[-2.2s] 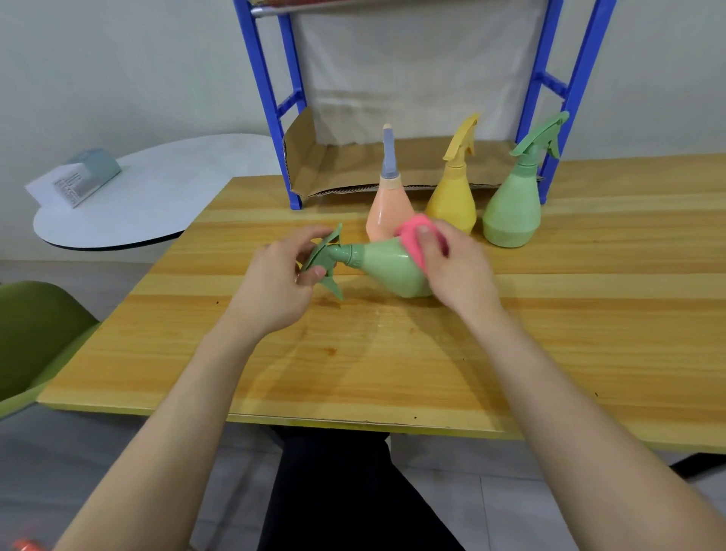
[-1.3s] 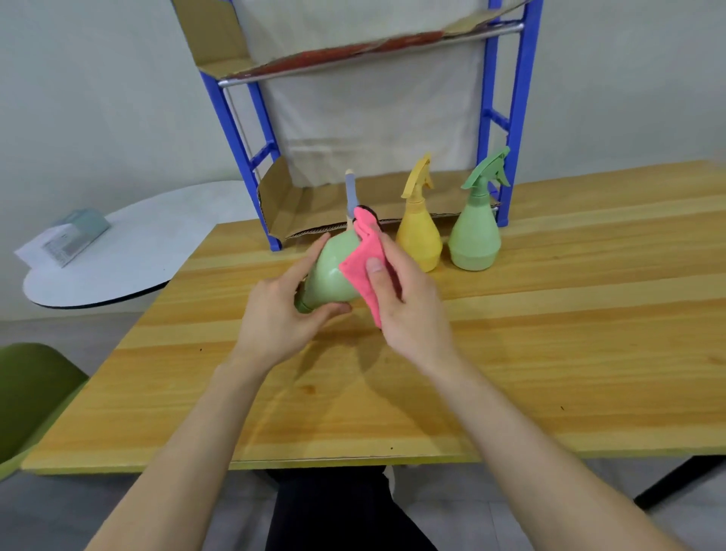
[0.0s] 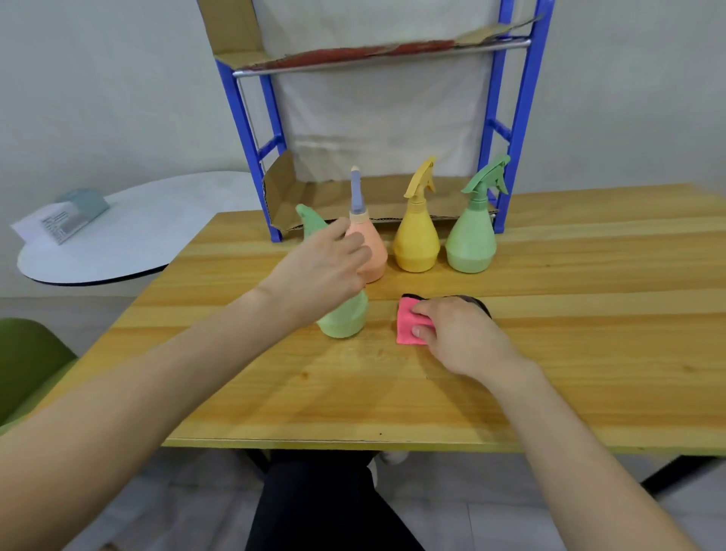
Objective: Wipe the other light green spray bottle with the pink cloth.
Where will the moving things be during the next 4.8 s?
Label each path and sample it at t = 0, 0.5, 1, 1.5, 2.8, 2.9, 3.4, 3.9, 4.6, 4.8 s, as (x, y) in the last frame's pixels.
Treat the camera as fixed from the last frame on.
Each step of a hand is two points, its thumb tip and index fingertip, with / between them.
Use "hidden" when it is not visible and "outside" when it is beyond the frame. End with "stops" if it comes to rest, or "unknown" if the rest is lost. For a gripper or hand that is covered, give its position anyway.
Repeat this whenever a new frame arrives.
light green spray bottle: (337, 295) (335, 292) (340, 292) (335, 301) (338, 299) (339, 297) (371, 300) stops
pink cloth with black edge: (420, 319) (420, 307) (424, 268) (386, 252) (383, 272) (378, 266) (373, 256) (383, 276) (384, 268) (400, 270)
left hand: (338, 270)/(342, 279) (280, 233)/(327, 189) (309, 246)/(309, 250) (328, 248)/(345, 245) (323, 252)/(332, 237) (322, 253)/(332, 237) (325, 272)/(329, 254) (324, 274)/(322, 257) (326, 274)/(335, 276) (334, 274)/(345, 269)
right hand: (417, 325)/(411, 306) (423, 298)/(419, 287) (434, 238)/(424, 226) (378, 246)/(379, 241) (371, 249)/(373, 231) (363, 246)/(365, 222) (353, 247)/(365, 229) (376, 268)/(370, 253) (368, 249)/(374, 234) (392, 250)/(388, 238)

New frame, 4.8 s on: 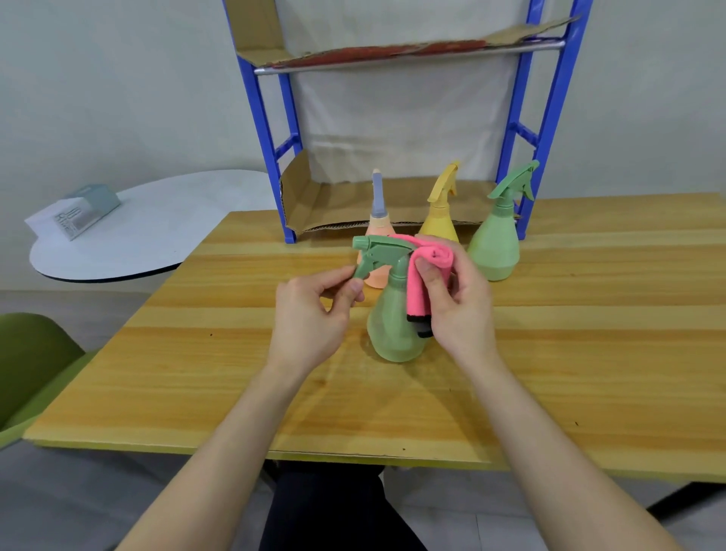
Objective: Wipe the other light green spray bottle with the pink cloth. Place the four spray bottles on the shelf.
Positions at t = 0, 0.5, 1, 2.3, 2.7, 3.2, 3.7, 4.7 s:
light green spray bottle: (394, 310) (393, 313) (395, 311) (398, 303) (393, 303) (378, 300) (316, 245) (309, 238)
pink cloth with black edge: (425, 278) (451, 325) (462, 319) (441, 308) (425, 325) (435, 295) (397, 321) (367, 326)
left hand: (356, 280)/(368, 275) (342, 285)/(361, 296) (389, 261)/(393, 249) (397, 255)/(394, 257) (400, 254)/(388, 263) (370, 248)/(359, 256) (312, 199)/(299, 205) (347, 304)/(347, 297)
right hand: (418, 257)/(414, 244) (442, 331)/(445, 326) (461, 310)/(455, 298) (449, 283)/(430, 286) (424, 304)/(418, 315) (442, 286)/(428, 282) (393, 329)/(386, 304) (384, 317)/(383, 252)

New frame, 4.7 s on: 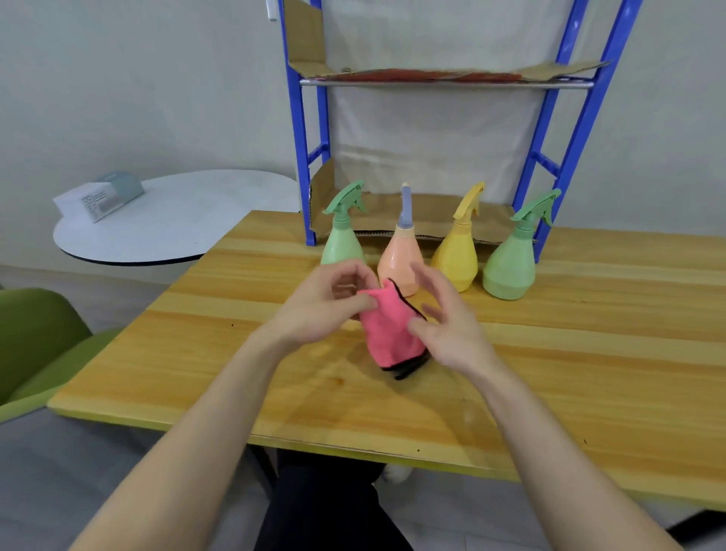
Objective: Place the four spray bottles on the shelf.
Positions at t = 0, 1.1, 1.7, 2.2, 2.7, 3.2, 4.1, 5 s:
light green spray bottle: (343, 241) (345, 249) (343, 132) outside (407, 21) stops
pink cloth with black edge: (392, 328) (257, 318) stops
peach spray bottle with gray nozzle: (402, 253) (400, 255) (467, 96) outside (502, 22) stops
yellow spray bottle: (457, 250) (457, 250) (457, 250) (457, 250) (457, 250) (457, 250) (401, 181) (398, 186)
light green spray bottle: (513, 257) (513, 257) (513, 257) (513, 257) (513, 257) (513, 257) (478, 192) (474, 193)
left hand: (372, 306)/(373, 300) (350, 273)/(337, 229) (359, 167)/(342, 122) (419, 22)/outside (412, 36)/outside (439, 238)/(422, 211) (425, 189)/(388, 174) (403, 161)/(382, 152)
right hand: (404, 323)/(408, 262) (381, 297)/(420, 248) (411, 149)/(471, 129) (478, 43)/(518, 25) (482, 54)/(529, 36) (499, 272)/(545, 253) (451, 210)/(491, 203) (485, 184)/(517, 180)

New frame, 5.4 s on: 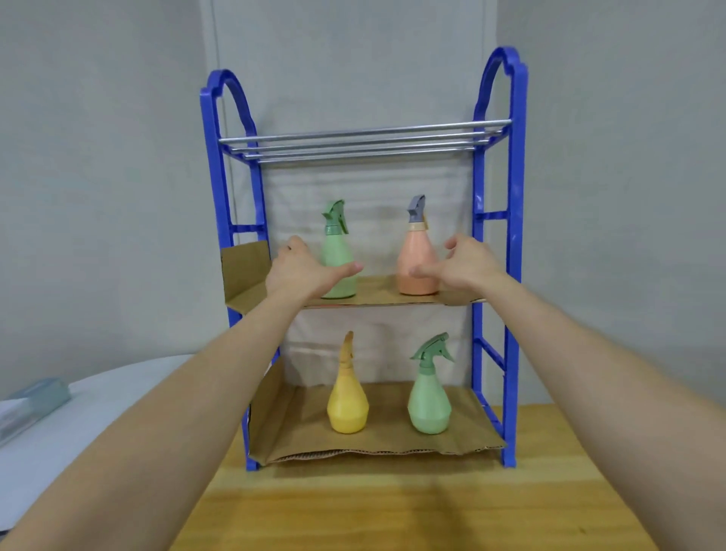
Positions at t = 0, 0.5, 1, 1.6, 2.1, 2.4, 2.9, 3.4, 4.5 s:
left hand: (363, 262)/(304, 250) (365, 268)/(317, 261) (357, 271)/(333, 262) (361, 274)/(334, 257) (321, 264)/(311, 249) (355, 428)/(335, 422) (376, 406)/(330, 391) (374, 412)/(337, 387) (369, 416)/(337, 386)
right hand: (409, 271)/(447, 249) (401, 272)/(426, 258) (390, 274)/(445, 245) (386, 271)/(441, 247) (418, 291)/(434, 304) (426, 450)/(441, 446) (404, 423)/(441, 397) (399, 422)/(441, 394) (393, 417)/(441, 396)

